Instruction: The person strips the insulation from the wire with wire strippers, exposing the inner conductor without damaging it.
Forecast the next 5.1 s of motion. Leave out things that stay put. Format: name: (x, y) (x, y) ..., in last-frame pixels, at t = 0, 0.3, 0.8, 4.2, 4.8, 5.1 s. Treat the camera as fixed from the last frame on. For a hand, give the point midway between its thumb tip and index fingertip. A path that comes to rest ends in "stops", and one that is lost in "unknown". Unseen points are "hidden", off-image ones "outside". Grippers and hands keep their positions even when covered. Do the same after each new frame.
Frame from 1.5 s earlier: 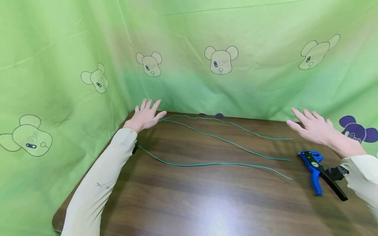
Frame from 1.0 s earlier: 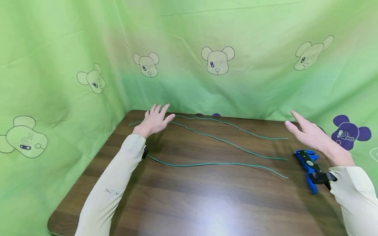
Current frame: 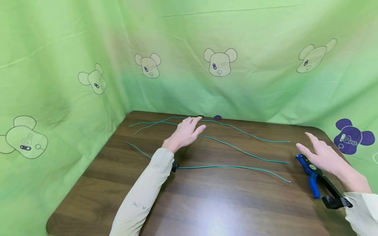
blue and black wire stripper: (314, 172) (314, 172) (314, 172) (324, 166) (319, 152) (316, 147)
left hand: (213, 122) (223, 125) (238, 136) (268, 171) (269, 165) (269, 163)
right hand: (312, 138) (313, 142) (312, 152) (338, 173) (330, 161) (323, 157)

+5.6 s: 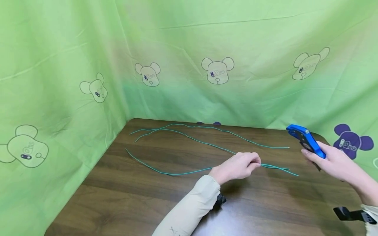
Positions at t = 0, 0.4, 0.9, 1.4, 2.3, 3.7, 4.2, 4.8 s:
blue and black wire stripper: (309, 145) (299, 141) (292, 137) (283, 134) (276, 130) (265, 139) stops
green insulated wire: (204, 170) (202, 168) (197, 163) (188, 158) (175, 154) (166, 157) stops
left hand: (269, 165) (267, 162) (260, 153) (249, 144) (235, 134) (227, 130) stops
right hand: (315, 153) (303, 146) (295, 143) (286, 141) (275, 137) (263, 149) (264, 152) (265, 152)

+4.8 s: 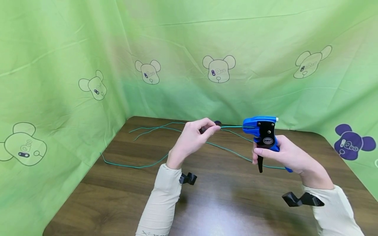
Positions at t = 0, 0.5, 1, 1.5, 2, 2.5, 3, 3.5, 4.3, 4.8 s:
blue and black wire stripper: (268, 140) (267, 140) (264, 139) (266, 135) (268, 134) (269, 134) (270, 134) (268, 135) (276, 131) (277, 131)
right hand: (266, 152) (264, 152) (262, 151) (263, 147) (265, 147) (266, 147) (267, 147) (269, 149) (274, 145) (279, 145)

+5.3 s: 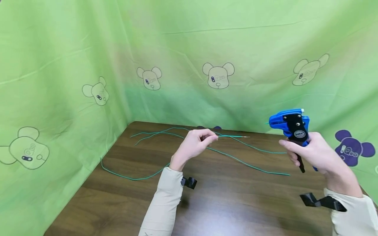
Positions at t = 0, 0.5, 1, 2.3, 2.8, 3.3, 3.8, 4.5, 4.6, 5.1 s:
green insulated wire: (168, 165) (175, 165) (183, 166) (192, 179) stops
left hand: (227, 140) (234, 149) (242, 159) (254, 182) (258, 179) (269, 173) (272, 173) (268, 175) (267, 176) (264, 175)
right hand: (298, 150) (299, 149) (299, 141) (296, 141) stops

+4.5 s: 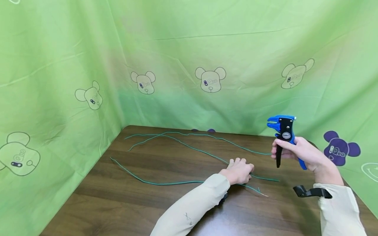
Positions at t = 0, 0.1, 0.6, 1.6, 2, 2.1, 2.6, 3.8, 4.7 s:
blue and black wire stripper: (286, 136) (286, 136) (286, 136) (282, 136) (282, 137) (282, 137) (280, 137) (276, 138) (271, 141)
green insulated wire: (202, 151) (202, 151) (203, 152) (199, 157) (200, 158) (200, 158) (198, 157) (187, 157) (178, 157)
left hand: (260, 176) (259, 177) (257, 176) (259, 173) (259, 170) (258, 169) (256, 167) (244, 154) (235, 146)
right hand: (285, 144) (285, 143) (284, 143) (283, 144) (283, 144) (283, 144) (281, 144) (278, 146) (273, 149)

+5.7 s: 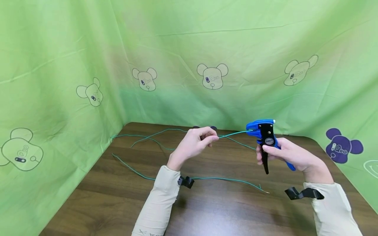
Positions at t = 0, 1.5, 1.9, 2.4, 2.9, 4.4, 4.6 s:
blue and black wire stripper: (269, 141) (263, 143) (262, 142) (259, 138) (259, 138) (266, 138) (273, 135)
right hand: (272, 150) (264, 155) (261, 156) (258, 151) (258, 151) (270, 153) (275, 150)

